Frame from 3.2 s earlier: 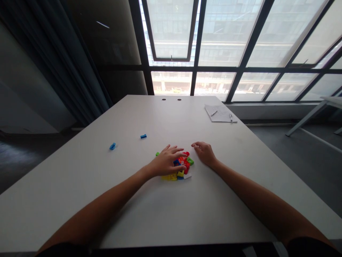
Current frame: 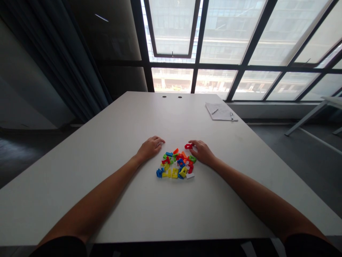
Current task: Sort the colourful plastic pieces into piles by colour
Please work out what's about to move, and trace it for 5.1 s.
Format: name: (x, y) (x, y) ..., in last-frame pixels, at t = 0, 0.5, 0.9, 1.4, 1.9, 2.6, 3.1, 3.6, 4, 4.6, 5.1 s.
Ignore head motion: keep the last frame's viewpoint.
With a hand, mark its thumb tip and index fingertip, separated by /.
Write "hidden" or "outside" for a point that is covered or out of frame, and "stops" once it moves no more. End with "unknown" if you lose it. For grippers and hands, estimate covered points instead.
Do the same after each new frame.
red plastic piece: (189, 146) (184, 136) (170, 127) stops
red plastic piece: hidden hidden hidden hidden (179, 157) (179, 157) (179, 157) (181, 157) (179, 151) (174, 132) (173, 128)
right hand: (191, 149)/(188, 144) (186, 138)/(185, 135) (173, 128)/(172, 127) (174, 127)/(174, 126) (182, 135)/(180, 134) (184, 158)/(182, 157) (181, 161)/(180, 157) (177, 161)/(175, 157) (180, 152)/(179, 149) (176, 133)/(175, 132) (173, 130)/(175, 128)

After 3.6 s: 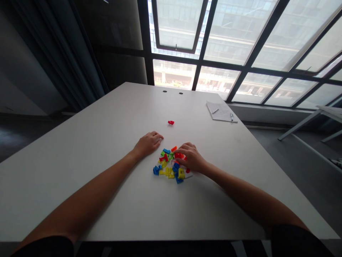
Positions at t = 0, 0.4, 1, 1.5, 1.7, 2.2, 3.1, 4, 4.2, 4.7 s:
red plastic piece: (179, 156) (178, 149) (173, 129) (172, 125) (171, 123) (169, 124) (169, 124) hidden hidden hidden
red plastic piece: (164, 158) (164, 158) (164, 158) (164, 158) (164, 158) (164, 158) (167, 138) (170, 124) stops
right hand: (175, 159)/(173, 155) (179, 150)/(178, 147) (176, 130)/(175, 129) (172, 127)/(174, 125) (173, 125)/(175, 124) (169, 136)/(167, 132) (169, 142)/(167, 134) (173, 127)/(175, 120) (177, 132)/(176, 129) (193, 163)/(190, 163)

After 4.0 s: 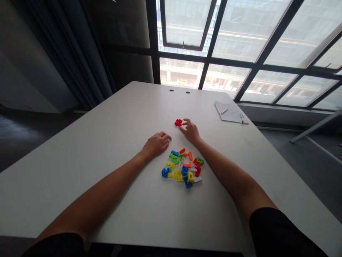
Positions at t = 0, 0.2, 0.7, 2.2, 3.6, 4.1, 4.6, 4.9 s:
curved red plastic piece: (198, 171) (198, 171) (198, 171) (180, 123) stops
right hand: (181, 127)/(183, 120) (185, 133)/(184, 130) (203, 167)/(199, 166) (180, 122)/(182, 117) (200, 156)/(197, 154) (199, 156)/(196, 154) (200, 155)/(197, 147) (201, 156)/(197, 148)

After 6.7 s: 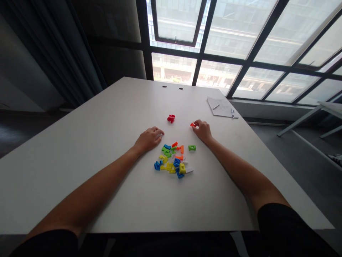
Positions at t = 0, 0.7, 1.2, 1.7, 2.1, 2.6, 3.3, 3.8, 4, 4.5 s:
orange plastic piece: (193, 125) (189, 117) stops
orange plastic piece: (175, 144) (175, 144) (175, 144) (175, 145) (186, 130) (195, 119) (192, 118) stops
right hand: (193, 126)/(194, 124) (191, 119)/(192, 116) (184, 139)/(181, 139) (177, 143)/(175, 144) (188, 128)/(187, 129) (198, 119)/(197, 119) (198, 120)/(197, 115) (194, 139)/(192, 139) (194, 142)/(189, 137) (184, 150)/(180, 141)

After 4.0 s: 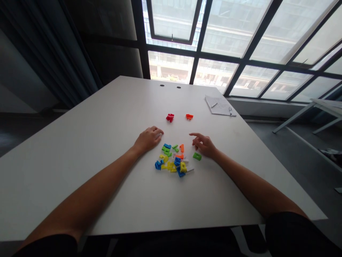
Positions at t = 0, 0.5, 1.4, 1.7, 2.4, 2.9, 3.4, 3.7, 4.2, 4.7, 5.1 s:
orange plastic piece: (182, 148) (182, 146) (188, 120) stops
orange plastic piece: (180, 156) (180, 156) (180, 156) (180, 156) (180, 156) (180, 156) (188, 133) (193, 123) stops
right hand: (193, 140)/(189, 136) (184, 149)/(180, 140) (189, 123)/(190, 114) (191, 124)/(191, 117) (184, 145)/(181, 145) (182, 158)/(179, 155) (190, 135)/(189, 131) (194, 124)/(194, 121) (197, 119)/(196, 118) (199, 142)/(197, 139) (197, 162)/(192, 150)

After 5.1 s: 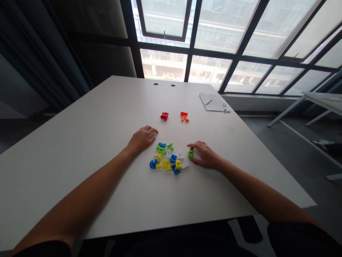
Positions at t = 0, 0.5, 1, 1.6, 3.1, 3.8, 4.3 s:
green plastic block: (191, 154) (198, 126) (200, 116) (200, 115) (185, 158) stops
blue plastic piece: (173, 158) (173, 158) (173, 158) (173, 158) (201, 120) (200, 113) (200, 113)
right hand: (192, 160)/(186, 148) (198, 129)/(198, 120) (199, 118)/(201, 110) (198, 117)/(200, 111) (199, 121)/(202, 117) (199, 114)/(202, 109) (166, 145)/(162, 146)

